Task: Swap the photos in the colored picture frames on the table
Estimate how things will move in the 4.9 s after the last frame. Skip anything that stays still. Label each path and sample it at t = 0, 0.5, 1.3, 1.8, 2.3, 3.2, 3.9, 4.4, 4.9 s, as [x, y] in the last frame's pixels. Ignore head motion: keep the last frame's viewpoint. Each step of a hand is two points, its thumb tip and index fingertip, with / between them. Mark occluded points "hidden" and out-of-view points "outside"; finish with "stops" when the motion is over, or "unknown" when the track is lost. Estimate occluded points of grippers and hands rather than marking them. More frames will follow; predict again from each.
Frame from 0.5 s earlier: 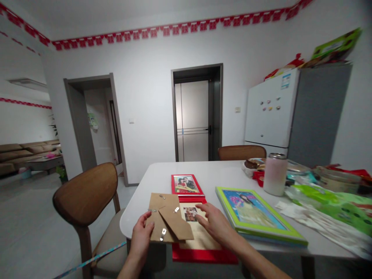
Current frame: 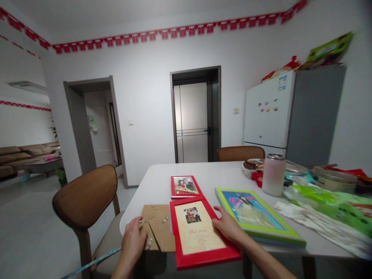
brown cardboard frame backing: [157, 228] [145, 229] [145, 229] [145, 229] [145, 229] [145, 229] [145, 229] [150, 226] [160, 221]
purple wedding photo with cream back: [198, 226] [186, 209] [168, 227] [167, 222] [179, 215] [198, 222] [197, 226] [194, 226] [199, 225]
left hand: [145, 231]/[145, 218] [194, 224]/[197, 208] [152, 241]/[151, 229] [174, 251]/[176, 223] [171, 217]/[166, 209] [192, 265]/[190, 250] [192, 265]/[192, 251] [152, 264]/[156, 228] [144, 242]/[150, 225]
right hand: [215, 220]/[212, 206] [207, 214]/[207, 199] [216, 227]/[210, 220] [177, 219]/[170, 215] [194, 212]/[192, 210] [206, 210]/[199, 204] [201, 216]/[198, 208] [188, 226]/[185, 219] [165, 238]/[161, 217]

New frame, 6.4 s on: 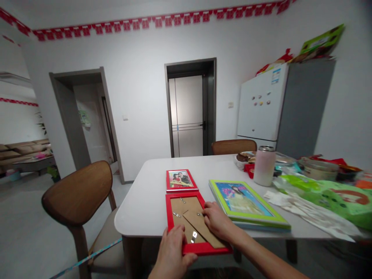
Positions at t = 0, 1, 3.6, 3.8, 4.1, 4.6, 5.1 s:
red picture frame: [194, 220] [190, 221] [236, 198] stops
brown cardboard frame backing: [194, 220] [187, 217] hidden hidden hidden hidden hidden
red picture frame: [181, 180] [181, 180] [179, 181] [179, 182] [178, 185] [177, 192] [180, 216]
left hand: [195, 258]/[188, 232] [187, 259]/[183, 229] [181, 213]/[174, 201] [178, 219]/[170, 204] unknown
right hand: [205, 213]/[204, 219] [178, 217]/[175, 220] [182, 196]/[175, 188] unknown

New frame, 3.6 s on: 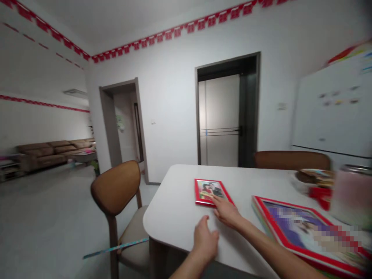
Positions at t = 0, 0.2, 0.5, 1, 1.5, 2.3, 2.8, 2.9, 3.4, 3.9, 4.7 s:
red picture frame: [213, 193] [213, 195] [214, 199] [216, 209] [217, 237] [220, 242] [221, 245] [220, 244] [223, 247] [225, 246] [226, 242]
brown cardboard frame backing: hidden hidden hidden [220, 253] [220, 238] [217, 237] [216, 244] [216, 243] [221, 247] [225, 246] [178, 229]
couple photo with white back: [212, 191] hidden hidden hidden hidden hidden hidden hidden hidden hidden [222, 238]

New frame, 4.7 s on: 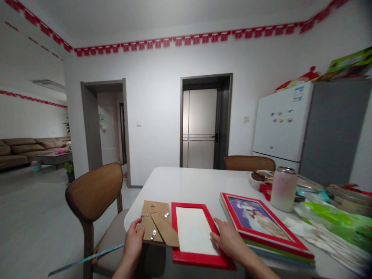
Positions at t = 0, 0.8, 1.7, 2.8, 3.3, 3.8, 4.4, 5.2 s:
red picture frame: [198, 232] [198, 224] [199, 234] stops
brown cardboard frame backing: [158, 223] [152, 224] [152, 224] [152, 224] [152, 224] [159, 220] [199, 229] [196, 231]
couple photo with white back: [196, 230] [192, 215] [171, 227] [197, 227] [197, 231] [199, 230] hidden hidden
left hand: [146, 227]/[145, 219] [205, 232]/[208, 215] [167, 248]/[167, 226] [184, 249]/[184, 227] [158, 258]/[161, 225] [148, 236]/[155, 225] [197, 253]/[196, 242] [197, 267]/[189, 238]
right hand: [215, 231]/[214, 220] [208, 219]/[208, 205] [188, 226]/[186, 219] [208, 221]/[201, 215] [203, 222]/[203, 214] [168, 229]/[165, 218] [208, 243]/[204, 236] [209, 228]/[204, 227]

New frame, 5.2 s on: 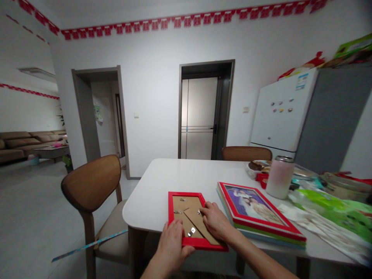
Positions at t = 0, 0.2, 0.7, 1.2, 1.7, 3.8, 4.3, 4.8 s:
red picture frame: [255, 206] [255, 206] [255, 206] [255, 206] [255, 206] [257, 218] [222, 202] [196, 186]
red picture frame: [194, 219] [193, 218] [193, 218] [192, 218] [191, 221] [254, 195] [221, 185] [194, 173]
couple photo with white back: hidden hidden hidden hidden hidden [255, 193] [221, 183] [194, 171]
stacked green picture frames: [260, 233] [260, 233] [260, 233] [260, 233] [260, 233] [265, 228] [225, 208] [197, 189]
left hand: [193, 250]/[185, 224] [192, 249]/[184, 223] [191, 247]/[184, 222] [190, 249]/[183, 223] [192, 254]/[186, 225] [243, 200]/[231, 193] [207, 188]/[206, 186] [182, 177]/[180, 175]
right hand: [204, 214]/[200, 214] [205, 213]/[200, 209] [204, 215]/[201, 219] [192, 233]/[187, 237] [177, 213]/[177, 219] [275, 199]/[273, 199] unknown

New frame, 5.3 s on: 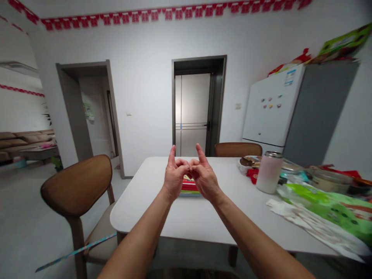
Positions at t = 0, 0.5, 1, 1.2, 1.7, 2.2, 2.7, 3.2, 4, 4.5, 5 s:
red picture frame: [189, 183] [189, 183] [188, 180] [187, 193] [202, 227] [197, 230] [199, 233] [195, 230] [193, 233] [195, 232] [199, 243]
brown cardboard frame backing: hidden hidden hidden hidden [201, 225] [196, 228] [197, 230] [193, 227] [191, 230] [192, 227] [185, 214]
couple photo with white back: [183, 171] [178, 171] [187, 178] [187, 190] hidden hidden hidden hidden hidden hidden hidden
left hand: [191, 166]/[176, 146] [161, 160]/[173, 177] [175, 190]/[180, 201] [178, 195]/[180, 193] [220, 262]/[218, 237] [219, 272]/[221, 251] [194, 278]/[187, 238] [192, 276]/[185, 250] [192, 278]/[185, 244] [191, 272]/[186, 240] [176, 222]/[172, 209]
right hand: [192, 168]/[196, 144] [189, 160]/[186, 181] [182, 193]/[178, 185] [181, 207]/[175, 198] [222, 220]/[209, 205] [218, 228]/[212, 220] [210, 220]/[207, 222] [198, 252]/[191, 255] [186, 206]/[187, 209] [191, 221]/[192, 213] [189, 218]/[187, 215]

